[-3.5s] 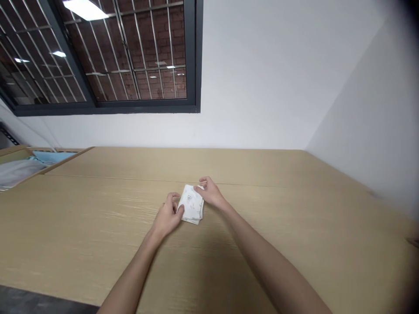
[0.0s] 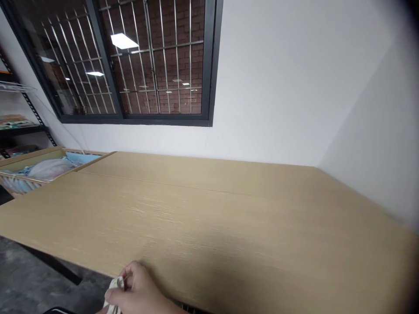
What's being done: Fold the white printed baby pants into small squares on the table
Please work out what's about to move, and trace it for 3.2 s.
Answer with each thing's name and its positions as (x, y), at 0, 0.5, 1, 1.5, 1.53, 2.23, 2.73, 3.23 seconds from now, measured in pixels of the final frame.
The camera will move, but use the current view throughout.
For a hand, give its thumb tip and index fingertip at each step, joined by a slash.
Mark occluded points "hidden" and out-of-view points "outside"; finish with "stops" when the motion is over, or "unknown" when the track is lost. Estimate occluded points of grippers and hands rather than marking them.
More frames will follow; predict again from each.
white printed baby pants: (115, 295) (118, 289) (176, 256) (200, 239) (200, 239) (198, 229) (199, 225) (200, 224)
right hand: (105, 303)/(115, 283) (143, 294)/(135, 278) (208, 227)/(205, 226) (224, 203)/(217, 204) (224, 203)/(217, 204) (217, 195)/(213, 194) (216, 190)/(213, 189) (217, 190)/(214, 191)

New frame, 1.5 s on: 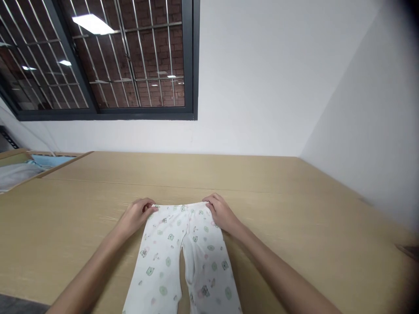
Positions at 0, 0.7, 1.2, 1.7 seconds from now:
white printed baby pants: (183, 244) (184, 230) (185, 226) (185, 226)
left hand: (155, 207)/(154, 210) (161, 193)/(162, 194) (169, 187)/(169, 185) (238, 312)/(226, 286)
right hand: (209, 201)/(202, 203) (203, 192)/(199, 191) (203, 187)/(200, 186) (203, 187)/(200, 187)

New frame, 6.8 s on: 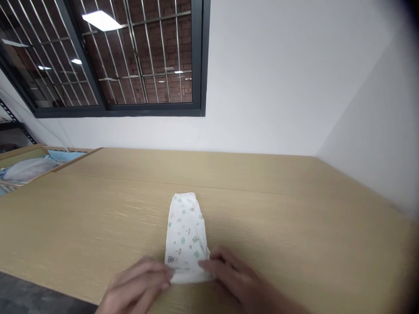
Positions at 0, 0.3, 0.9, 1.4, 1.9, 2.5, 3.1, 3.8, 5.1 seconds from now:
white printed baby pants: (186, 238) (185, 224) (189, 217) (187, 216) (187, 219) (186, 217) (186, 208) (187, 201) (187, 201)
left hand: (158, 284)/(172, 283) (172, 202)/(176, 201) (185, 218)/(185, 207) (194, 270)/(186, 253) (193, 266)/(187, 241) (179, 247)/(183, 239) (171, 213)/(172, 220) (177, 190)/(174, 184) (190, 213)/(186, 197)
right hand: (214, 278)/(200, 272) (195, 203)/(194, 199) (190, 193)/(188, 185) (164, 257)/(153, 242) (176, 215)/(169, 202) (196, 198)/(194, 187) (199, 219)/(193, 218) (194, 192)/(194, 181) (193, 212)/(188, 195)

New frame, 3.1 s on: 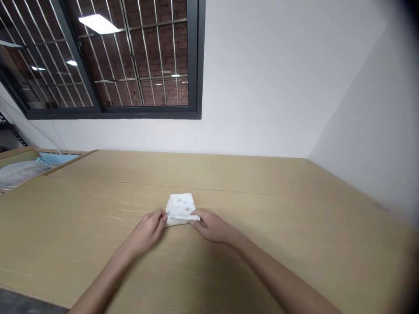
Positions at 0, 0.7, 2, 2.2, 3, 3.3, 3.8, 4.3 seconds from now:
left hand: (167, 216)/(167, 223) (173, 192)/(170, 186) (185, 216)/(182, 199) (180, 213)/(180, 199) (180, 214)/(179, 205) (186, 213)/(184, 213) (199, 234)/(196, 226) (197, 228)/(192, 222)
right hand: (194, 221)/(189, 221) (190, 194)/(189, 183) (188, 214)/(183, 198) (193, 209)/(185, 195) (193, 193)/(200, 190) (188, 192)/(185, 185) (178, 214)/(172, 211) (189, 202)/(185, 193)

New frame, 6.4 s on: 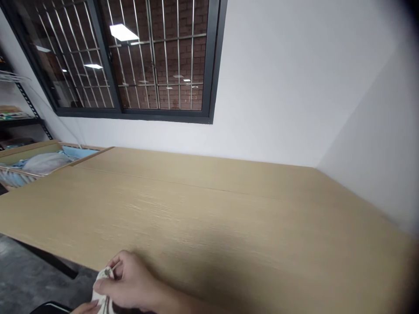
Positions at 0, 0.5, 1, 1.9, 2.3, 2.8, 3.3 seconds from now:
white printed baby pants: (103, 291) (109, 278) (166, 253) (195, 232) (195, 226) stops
right hand: (92, 295)/(101, 273) (128, 280)/(123, 262) (198, 218)/(196, 213) (214, 196)/(211, 196) (213, 190)/(211, 191) stops

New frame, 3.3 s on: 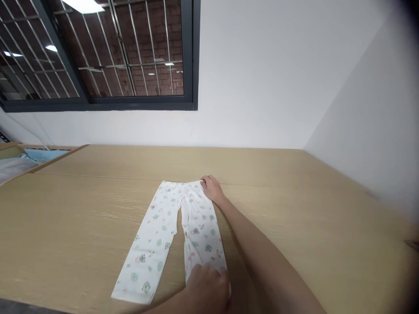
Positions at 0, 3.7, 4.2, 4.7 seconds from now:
white printed baby pants: (184, 222) (173, 232) (178, 246) (181, 242)
right hand: (203, 181)/(201, 181) (179, 232)/(179, 235) (202, 306)/(188, 302) (204, 264)/(199, 265)

